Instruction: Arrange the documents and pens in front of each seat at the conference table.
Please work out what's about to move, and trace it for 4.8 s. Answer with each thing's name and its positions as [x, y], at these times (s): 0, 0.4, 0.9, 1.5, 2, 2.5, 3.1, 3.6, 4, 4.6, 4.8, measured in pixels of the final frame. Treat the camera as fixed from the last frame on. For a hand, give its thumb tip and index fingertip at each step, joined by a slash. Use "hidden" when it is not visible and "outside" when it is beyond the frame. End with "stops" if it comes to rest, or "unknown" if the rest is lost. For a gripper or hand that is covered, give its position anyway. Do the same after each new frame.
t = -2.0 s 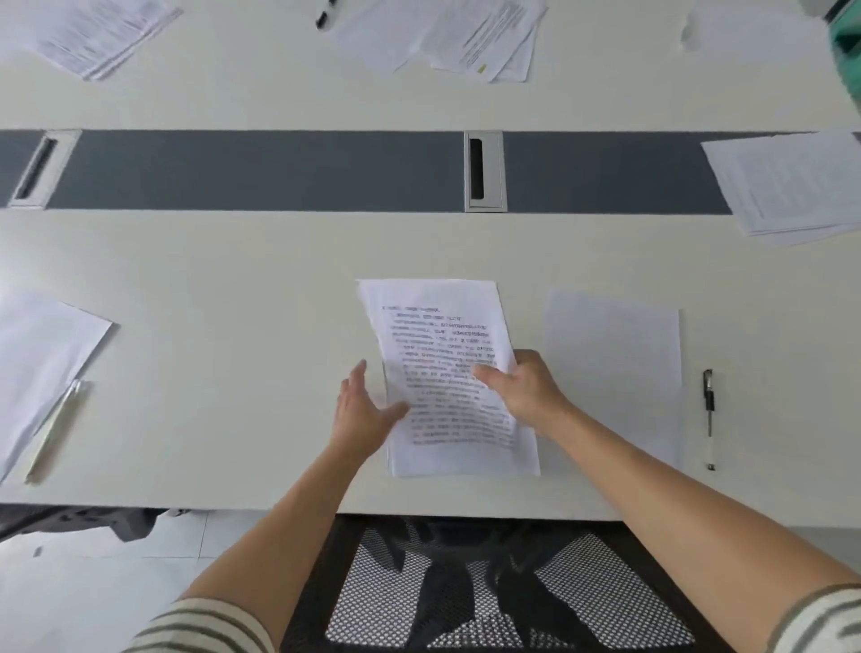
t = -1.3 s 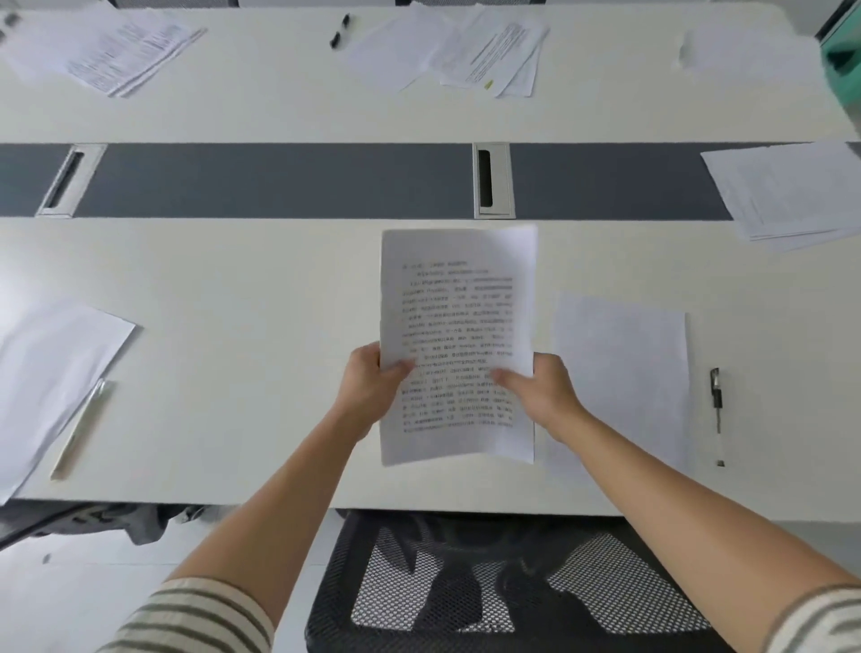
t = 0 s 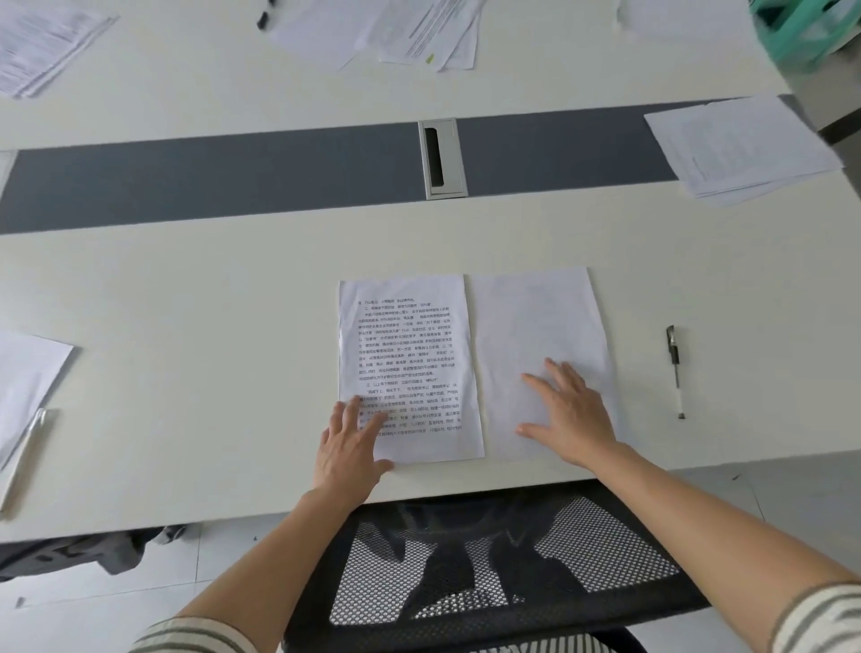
clear pen with black cap: [675, 370] [668, 372] [532, 357] [538, 369] [538, 369] hidden hidden hidden hidden hidden hidden
left hand: [395, 457]/[386, 408] [396, 459]/[386, 410] [395, 457]/[386, 410] [395, 455]/[385, 420] outside outside outside outside outside outside outside
right hand: [521, 422]/[529, 373] [669, 395]/[670, 398] [540, 382]/[543, 380] [570, 416]/[571, 408] outside outside outside outside outside outside outside

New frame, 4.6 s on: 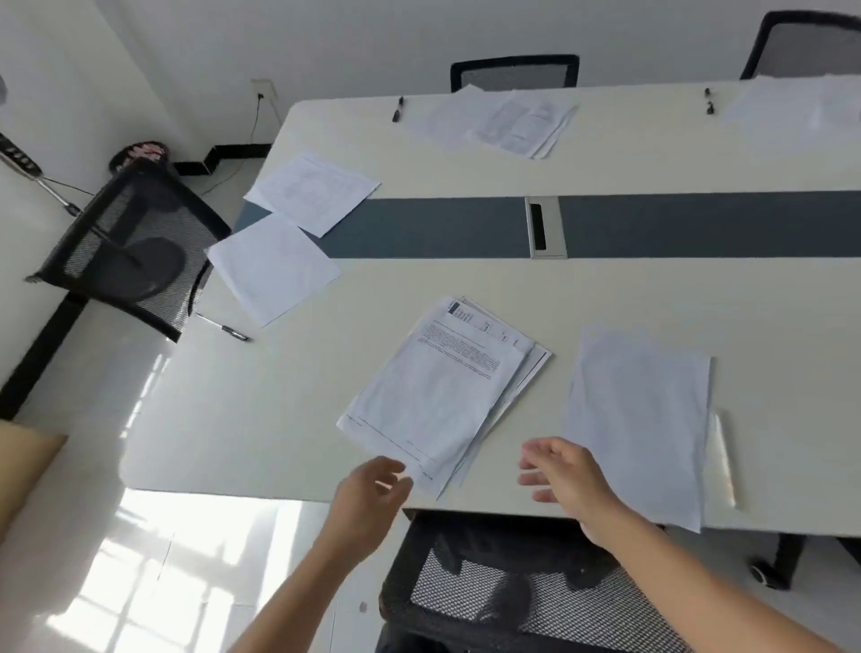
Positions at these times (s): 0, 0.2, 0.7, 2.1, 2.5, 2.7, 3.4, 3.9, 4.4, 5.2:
stack of papers with one paragraph: [441, 393] [441, 393] [447, 402] [486, 397] [493, 363] [469, 386] [466, 405] stops
blank white sheet: [638, 423] [638, 423] [638, 423] [638, 423] [638, 423] [638, 423] [599, 405] [589, 402] [602, 406] [602, 406]
white pen: [724, 459] [724, 459] [724, 459] [724, 459] [724, 459] [724, 459] [724, 459] [724, 459] [720, 457] [594, 408]
left hand: [409, 476]/[406, 466] [417, 451]/[412, 428] [406, 468]/[422, 433] [433, 385]/[436, 379] [410, 381]/[399, 365] [409, 417]/[399, 390] [446, 456]/[449, 417] [442, 470]/[448, 434] [438, 472]/[447, 436] [435, 472]/[444, 436]
right hand: [524, 448]/[520, 453] [519, 422]/[522, 430] [469, 382]/[473, 377] [496, 393]/[501, 373] [496, 375]/[512, 388] [487, 388]/[511, 384] [583, 459]/[598, 415] [583, 461]/[593, 414] [716, 476]/[724, 478] [597, 430]/[605, 427]

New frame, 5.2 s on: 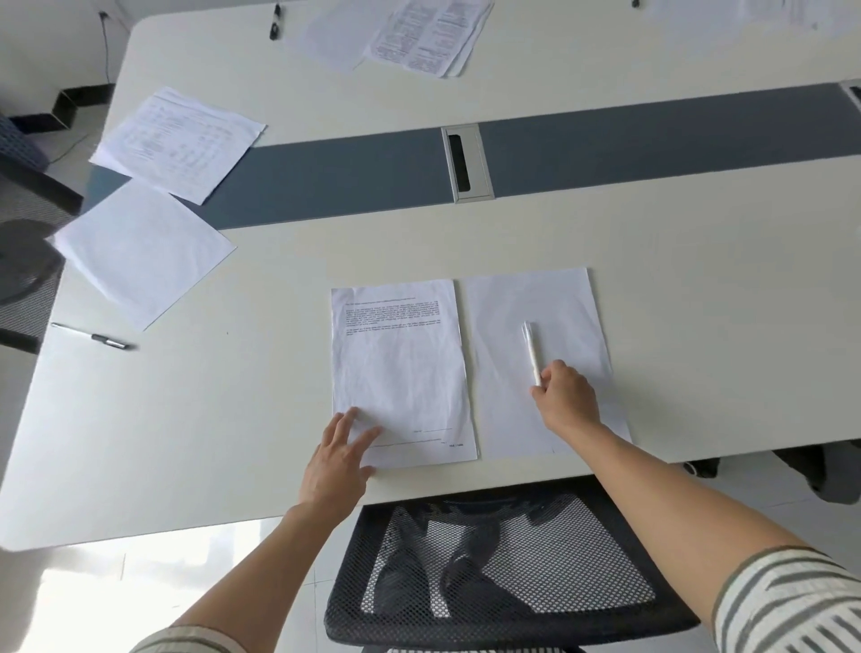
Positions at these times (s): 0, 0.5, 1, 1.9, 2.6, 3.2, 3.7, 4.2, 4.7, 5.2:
left hand: [373, 462]/[379, 420] [375, 463]/[377, 419] [297, 592]/[308, 580] outside outside outside outside outside outside [44, 43]/[62, 55]
right hand: [539, 386]/[546, 381] [532, 383]/[547, 372] [447, 499]/[447, 499] outside outside outside outside outside outside outside/[3, 99]

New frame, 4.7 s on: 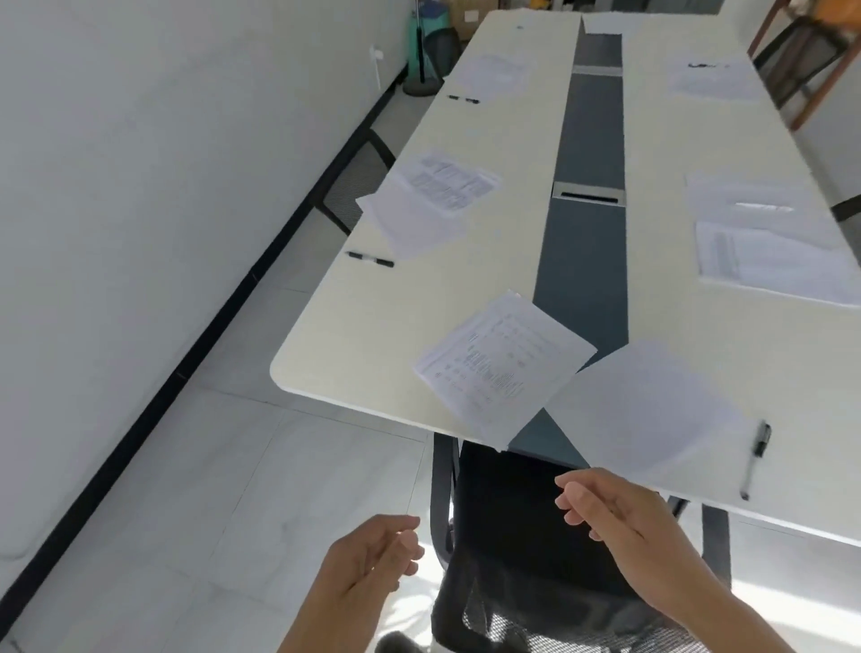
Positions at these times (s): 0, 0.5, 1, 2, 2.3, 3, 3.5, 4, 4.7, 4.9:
stack of papers with printed tables: [504, 368] [504, 368] [501, 378] [503, 316] [507, 324] [497, 381] [507, 368] stops
blank white sheet: [643, 411] [643, 411] [643, 411] [643, 411] [643, 411] [637, 406] [622, 402] stops
clear pen with black cap: [755, 459] [755, 459] [755, 459] [755, 459] [755, 459] [755, 459] [755, 459] [755, 459] [622, 386] [618, 393]
left hand: [408, 542]/[419, 529] [434, 377]/[436, 378] [436, 405]/[447, 378] [464, 302]/[464, 281] [471, 306]/[472, 298] [458, 411]/[459, 374] [475, 419]/[479, 379] stops
right hand: [574, 492]/[552, 489] [531, 416]/[525, 422] [526, 392]/[523, 402] [524, 311]/[535, 292] [517, 324]/[524, 314] [590, 381]/[614, 376] [606, 436]/[628, 398] [683, 414]/[706, 402] [622, 407]/[625, 409] [616, 414]/[621, 418]

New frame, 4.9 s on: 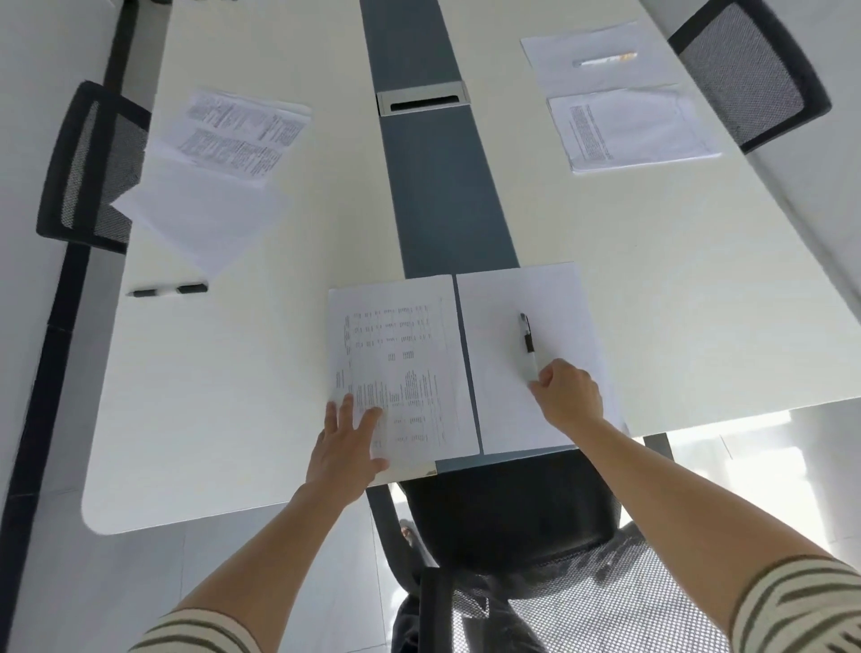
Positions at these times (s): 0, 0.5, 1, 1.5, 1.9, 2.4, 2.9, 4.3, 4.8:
left hand: [386, 457]/[378, 408] [363, 445]/[359, 432] outside outside outside outside outside [59, 37]/[67, 47] [206, 104]/[228, 88]
right hand: [537, 382]/[543, 383] [508, 405]/[509, 404] outside outside outside outside outside [3, 72]/[24, 97] [157, 149]/[194, 158]

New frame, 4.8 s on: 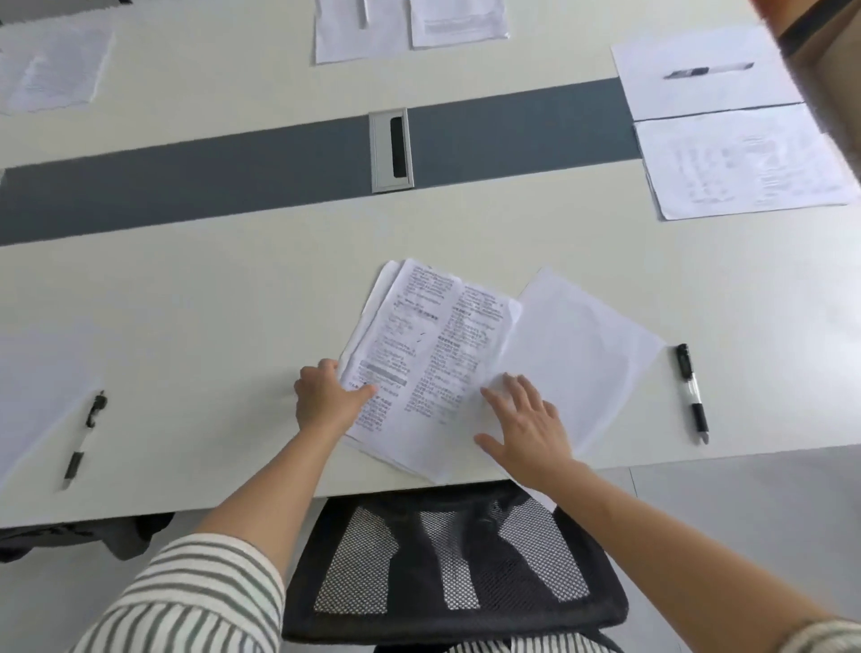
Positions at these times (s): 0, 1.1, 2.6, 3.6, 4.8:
stack of papers with two-column text: [424, 366] [353, 342] [377, 375] stops
blank white sheet: [572, 370] [572, 370] [515, 370] stops
pen with black cap and black grip: [691, 392] [691, 392] [691, 392] [583, 349] [420, 459]
left hand: [376, 385]/[335, 367] [280, 368]/[270, 344] [359, 446]/[351, 389] [361, 446]/[355, 390] [156, 589]/[166, 587]
right hand: [476, 431]/[484, 383] [386, 355]/[375, 331] [498, 426]/[512, 365] [588, 380]/[589, 367] [342, 575]/[342, 569]

